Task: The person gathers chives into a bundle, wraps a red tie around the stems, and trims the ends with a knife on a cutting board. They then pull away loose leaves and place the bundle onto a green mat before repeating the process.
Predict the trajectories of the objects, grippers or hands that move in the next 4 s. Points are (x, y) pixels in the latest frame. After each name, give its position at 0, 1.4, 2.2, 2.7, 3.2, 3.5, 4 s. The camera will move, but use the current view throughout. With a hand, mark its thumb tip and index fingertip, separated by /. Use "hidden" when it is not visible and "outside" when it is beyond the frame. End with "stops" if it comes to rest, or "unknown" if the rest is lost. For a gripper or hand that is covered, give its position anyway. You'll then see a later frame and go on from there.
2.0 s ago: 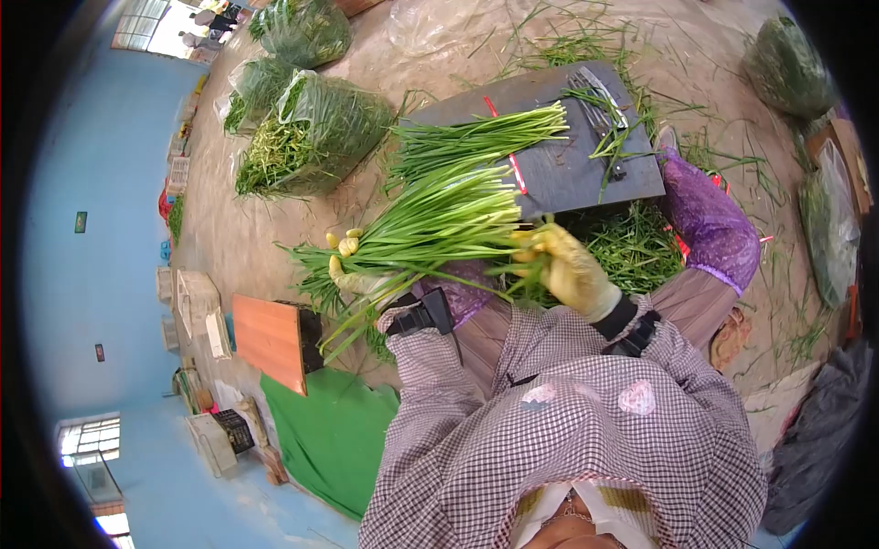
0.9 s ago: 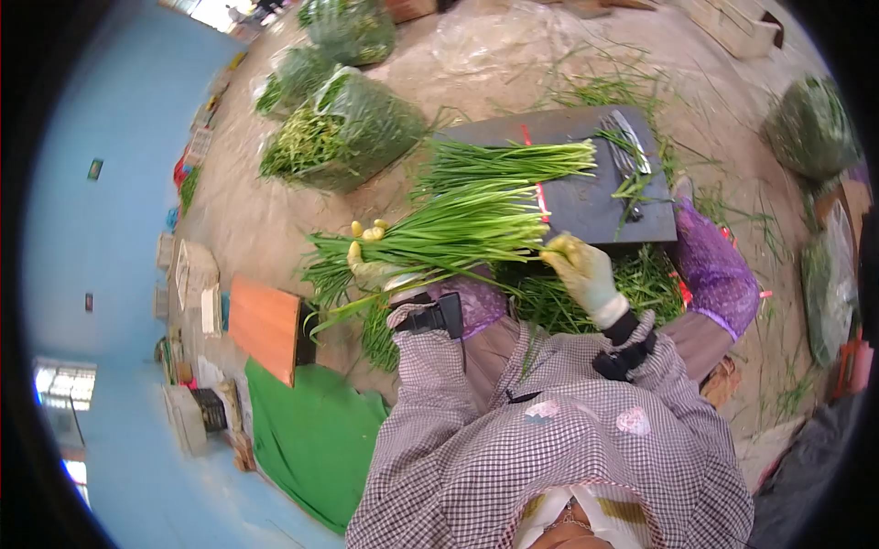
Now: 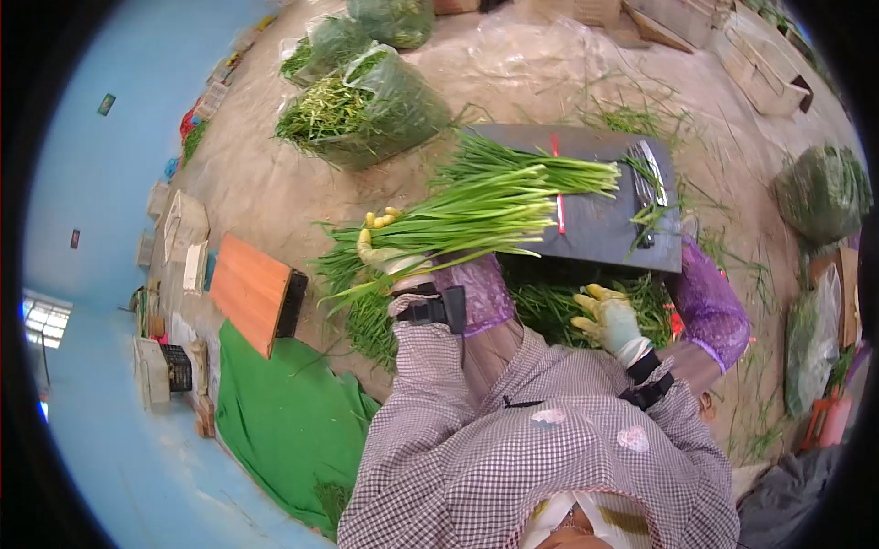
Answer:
bunch of cleaned green chives: (446, 225) (449, 198) (429, 186) (447, 184) (446, 191) (432, 192) (432, 190)
left hand: (366, 230)/(370, 215) (419, 173)/(426, 163) (343, 170)/(353, 160) (350, 161)/(363, 146) (364, 162)/(376, 146) (340, 172)/(351, 155) (346, 168)/(358, 147)
right hand: (574, 320)/(578, 303) (521, 226)/(529, 213) (623, 326)/(622, 317) (588, 242)/(588, 225) (568, 241)/(578, 234) (588, 280)/(593, 277) (568, 230)/(570, 218)

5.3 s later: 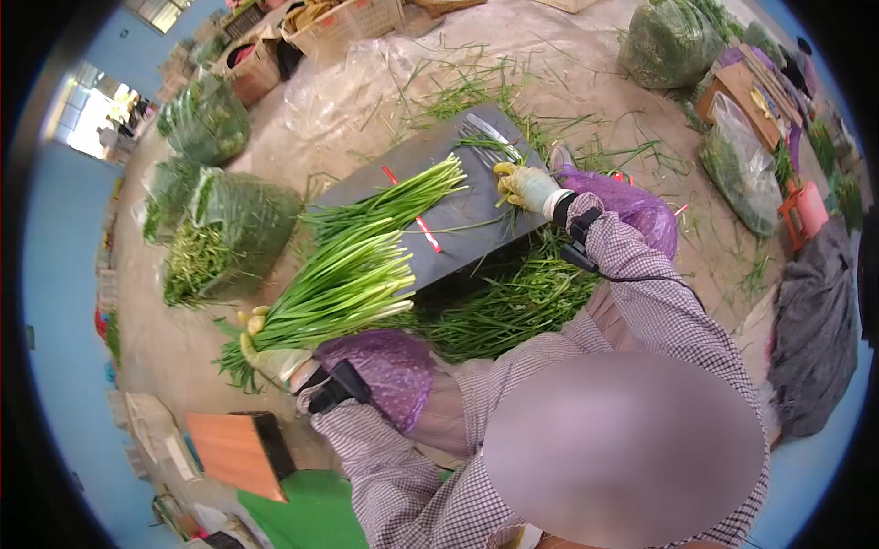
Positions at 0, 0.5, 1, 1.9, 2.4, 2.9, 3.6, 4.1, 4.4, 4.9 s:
bunch of cleaned green chives: (323, 295) (326, 312) (325, 314) (326, 307) (323, 303) (323, 300) (320, 304) (314, 304) (313, 305) (306, 321)
loose chive leaf scraps: (497, 162) (488, 154) (487, 185) (497, 115) (488, 260) hidden hidden hidden hidden hidden
left hand: (243, 335)/(241, 311) (243, 348)/(237, 326) (245, 346)/(241, 323) (244, 350)/(242, 328) (247, 346)/(244, 326) (249, 351)/(246, 332) (240, 344)/(235, 321) (238, 342)/(230, 319) (241, 345)/(232, 325) (227, 364)/(215, 344)
right hand: (512, 201)/(503, 191) (485, 142)/(489, 131) (486, 174)/(481, 171) (480, 17)/(489, 45) (517, 296)/(519, 281) (507, 348)/(495, 330) (395, 292)/(387, 282) (399, 289)/(388, 287) (423, 272)/(411, 271) (552, 323)/(553, 308)

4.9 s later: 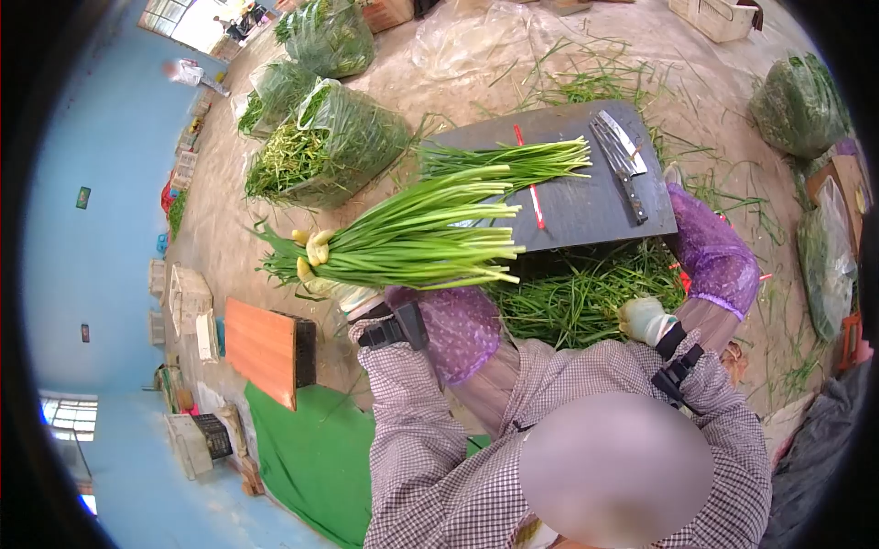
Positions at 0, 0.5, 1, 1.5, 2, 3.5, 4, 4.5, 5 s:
bunch of cleaned green chives: (398, 243) (426, 270) (426, 265) (423, 257) (417, 253) (426, 285) (429, 299) (427, 301) (422, 290)
left hand: (301, 259)/(295, 236) (321, 275)/(317, 250) (347, 294)/(351, 277) (361, 288)/(364, 278) (374, 286)/(375, 284) (362, 277)/(367, 257) (346, 285)/(347, 256) (341, 290)/(343, 261) (335, 283)/(335, 253)
right hand: (622, 333)/(627, 320) (515, 294)/(507, 277) (553, 311)/(553, 270) (558, 255)/(550, 265) (479, 252)/(473, 249) (520, 276)/(517, 252) (539, 270)/(530, 260) (553, 264)/(561, 262) (535, 319)/(536, 303)

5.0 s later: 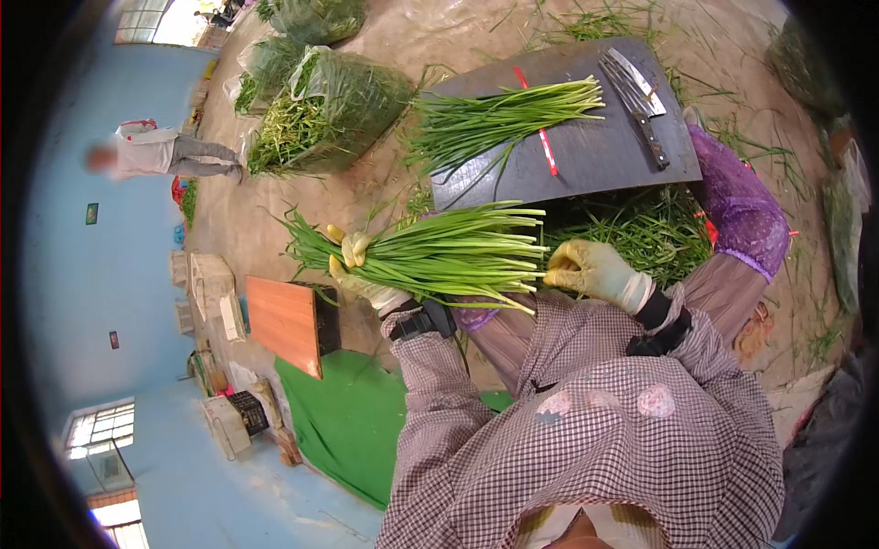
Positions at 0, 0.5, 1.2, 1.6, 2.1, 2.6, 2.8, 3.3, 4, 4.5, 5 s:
bunch of cleaned green chives: (429, 254) (423, 253) (414, 246) (422, 229) (400, 228) (402, 211) (407, 216) (413, 236) (456, 220) (558, 185) (802, 70)
left hand: (336, 257)/(332, 226) (336, 251)/(339, 217) (326, 267)/(316, 240) (327, 261)/(319, 233) (316, 278)/(309, 257) (322, 267)/(317, 243) (322, 262)/(315, 235) (319, 257)/(313, 228) (367, 187)/(382, 163) (385, 171)/(407, 142) (505, 165)/(517, 148)
right hand: (552, 279)/(553, 261) (518, 239)/(522, 233) (613, 269)/(614, 251) (516, 268)/(516, 274) (620, 279)/(638, 269) (517, 258)/(511, 226) (500, 241)/(492, 195) (565, 204)/(557, 196) (561, 271)/(519, 265) (731, 253)/(712, 190) (826, 124)/(823, 109)

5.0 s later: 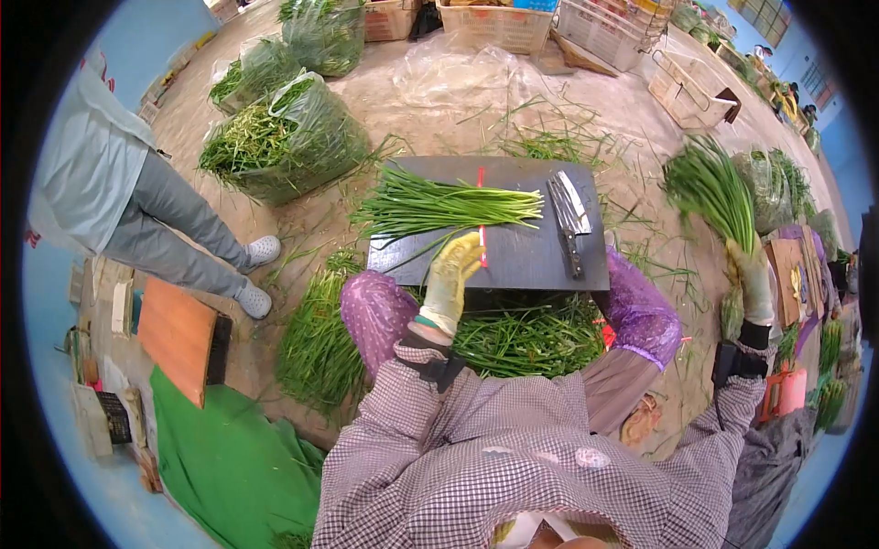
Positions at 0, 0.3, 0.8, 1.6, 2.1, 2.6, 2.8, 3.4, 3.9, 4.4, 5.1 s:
bunch of cleaned green chives: (721, 206) (607, 150) (454, 247) (455, 251) (456, 249) (461, 246) (475, 242) (605, 179) (440, 174) (411, 225) (444, 210)
left hand: (462, 245)/(472, 235) (547, 279)/(558, 271) (505, 298)/(515, 294) (478, 291)/(508, 287) (498, 301)/(510, 292) (499, 294)/(513, 287) (519, 306)/(516, 297) (562, 266)/(536, 211) (513, 220)/(500, 193) (457, 224)/(458, 210) (496, 238)/(488, 220)
right hand: (731, 244)/(731, 234) (617, 234)/(639, 196) (508, 324)/(524, 297) (508, 308)/(520, 306) (510, 312)/(514, 312) (607, 281)/(596, 276) (491, 308)/(505, 264) (550, 220)/(563, 195) (534, 204)/(537, 158) (498, 263)/(492, 225) (520, 200)/(503, 181)

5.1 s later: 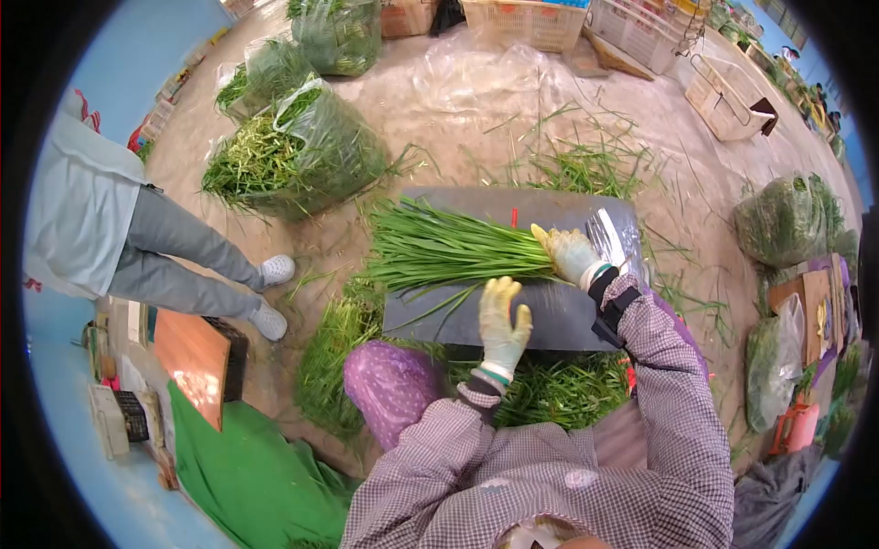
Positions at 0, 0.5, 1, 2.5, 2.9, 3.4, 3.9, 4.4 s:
handful of untrimmed chives: hidden hidden hidden (359, 394) (359, 394) (357, 396) (343, 411) (295, 435)
left hand: (524, 307)/(516, 286) (537, 327)/(525, 296) (530, 334)/(513, 299) (378, 371)/(403, 358) (385, 367)/(402, 356) (397, 372)/(411, 362) (364, 399)/(376, 385) (319, 434)/(329, 431)
right hand: (553, 250)/(535, 226) (546, 288)/(535, 216) (538, 271)/(521, 228) (374, 356)/(365, 336) (371, 349)/(374, 347) (368, 356)/(363, 334) (373, 409)/(378, 388) (319, 395)/(316, 379)

